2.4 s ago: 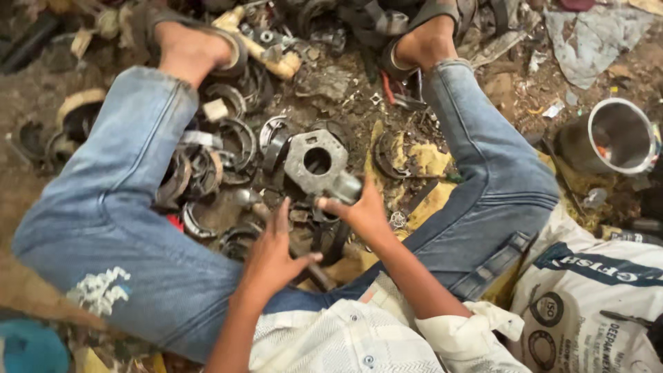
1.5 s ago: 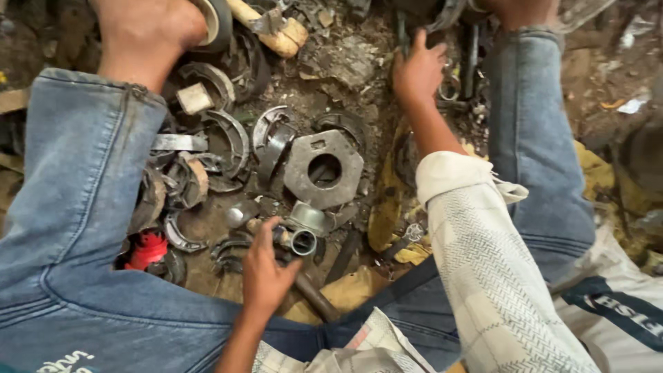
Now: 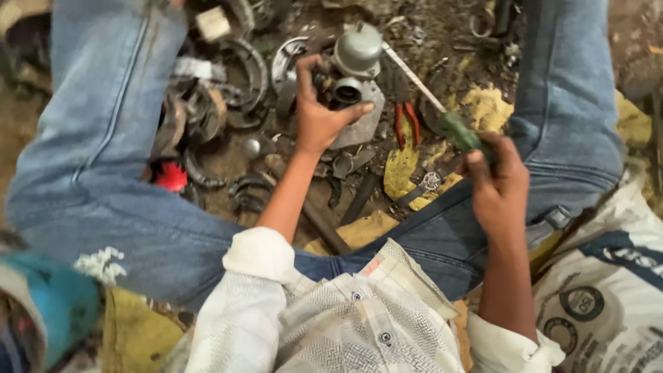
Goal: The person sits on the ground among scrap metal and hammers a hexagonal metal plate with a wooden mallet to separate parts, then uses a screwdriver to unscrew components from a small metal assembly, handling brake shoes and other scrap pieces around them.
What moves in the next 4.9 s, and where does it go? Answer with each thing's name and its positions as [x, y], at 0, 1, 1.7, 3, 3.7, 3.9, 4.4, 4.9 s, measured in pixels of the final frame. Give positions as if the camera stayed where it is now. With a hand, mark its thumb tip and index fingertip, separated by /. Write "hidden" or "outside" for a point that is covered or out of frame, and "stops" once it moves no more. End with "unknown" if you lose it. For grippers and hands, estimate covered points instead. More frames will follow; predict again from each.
small grey metal carburetor assembly: [352, 64] [361, 93] [349, 93] [366, 97] [371, 95] [374, 93] [383, 91] [382, 94]
green-handled screwdriver: [448, 118] [446, 164] [451, 164] [452, 159] [455, 156] [457, 152] [457, 116] [434, 99]
left hand: [367, 104]/[324, 67] [346, 108]/[367, 65] [359, 122]/[347, 66] [369, 122]/[363, 74] [371, 119]/[369, 68] [374, 119]/[371, 66] [381, 122]/[392, 66] [379, 122]/[385, 68]
right hand: [471, 152]/[475, 138] [479, 195]/[484, 177] [482, 198]/[487, 182] [483, 190]/[489, 181] [488, 188]/[491, 179] [495, 181]/[496, 164] [486, 139]/[492, 107] [451, 114]/[452, 96]

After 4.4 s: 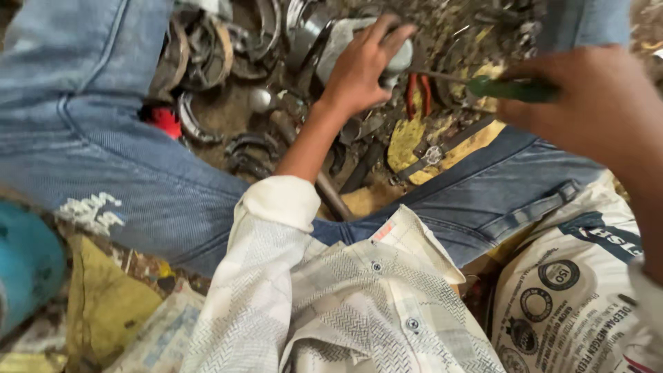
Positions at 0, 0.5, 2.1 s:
green-handled screwdriver: [479, 85] [456, 66] [445, 85]
left hand: [387, 91]/[409, 30] [384, 91]/[400, 32] [391, 54]/[389, 45]
right hand: [506, 110]/[513, 79] [472, 83]/[472, 65] [467, 101]/[469, 78]

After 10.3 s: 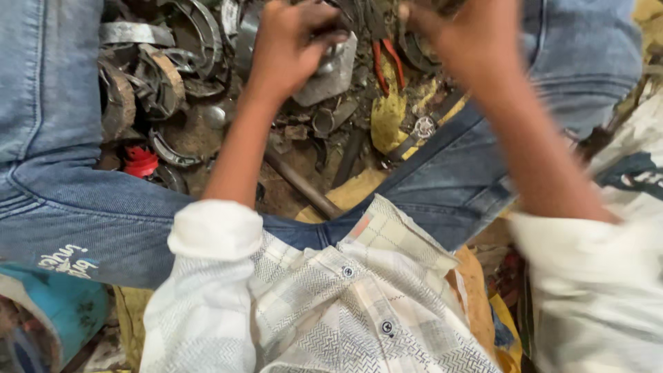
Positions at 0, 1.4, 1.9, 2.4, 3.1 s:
small grey metal carburetor assembly: [331, 47] [319, 28] [319, 29] [317, 30] [322, 36]
left hand: [339, 38]/[336, 23] [341, 41]/[306, 2] [339, 42]/[310, 9] [339, 45]/[311, 11] [339, 45]/[308, 26]

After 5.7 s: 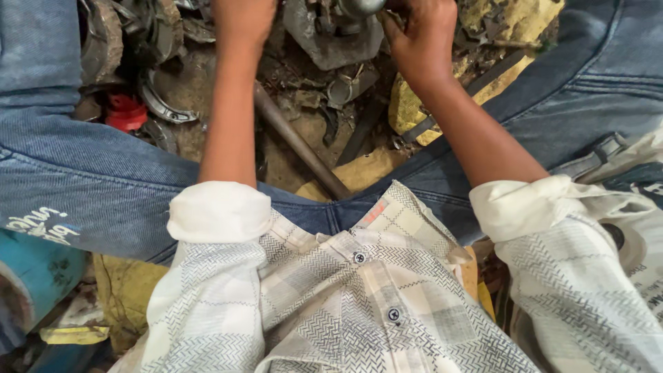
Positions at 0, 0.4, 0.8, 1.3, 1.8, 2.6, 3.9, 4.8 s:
right hand: [386, 15]/[392, 2] [388, 12]/[396, 1] [390, 1]/outside [391, 1]/outside [391, 3]/outside [391, 5]/outside [390, 1]/outside [390, 9]/outside

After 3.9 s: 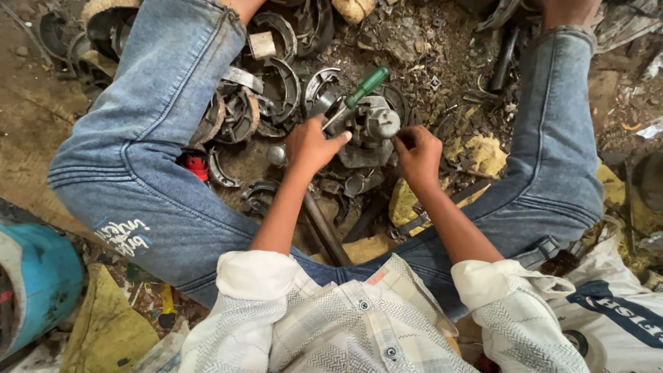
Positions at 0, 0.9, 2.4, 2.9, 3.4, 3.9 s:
green-handled screwdriver: [353, 99] [356, 103] [361, 108] [360, 110] [359, 98] [384, 75]
left hand: [350, 136]/[324, 121] [351, 141]/[323, 124] [356, 144]/[330, 135] [355, 145]/[328, 129] [353, 131]/[333, 130] [345, 111]/[345, 101]
right hand: [394, 139]/[400, 135] [394, 144]/[401, 134] [394, 141]/[402, 134] [395, 141]/[402, 136] [444, 124]/[445, 115] [423, 116]/[452, 97]

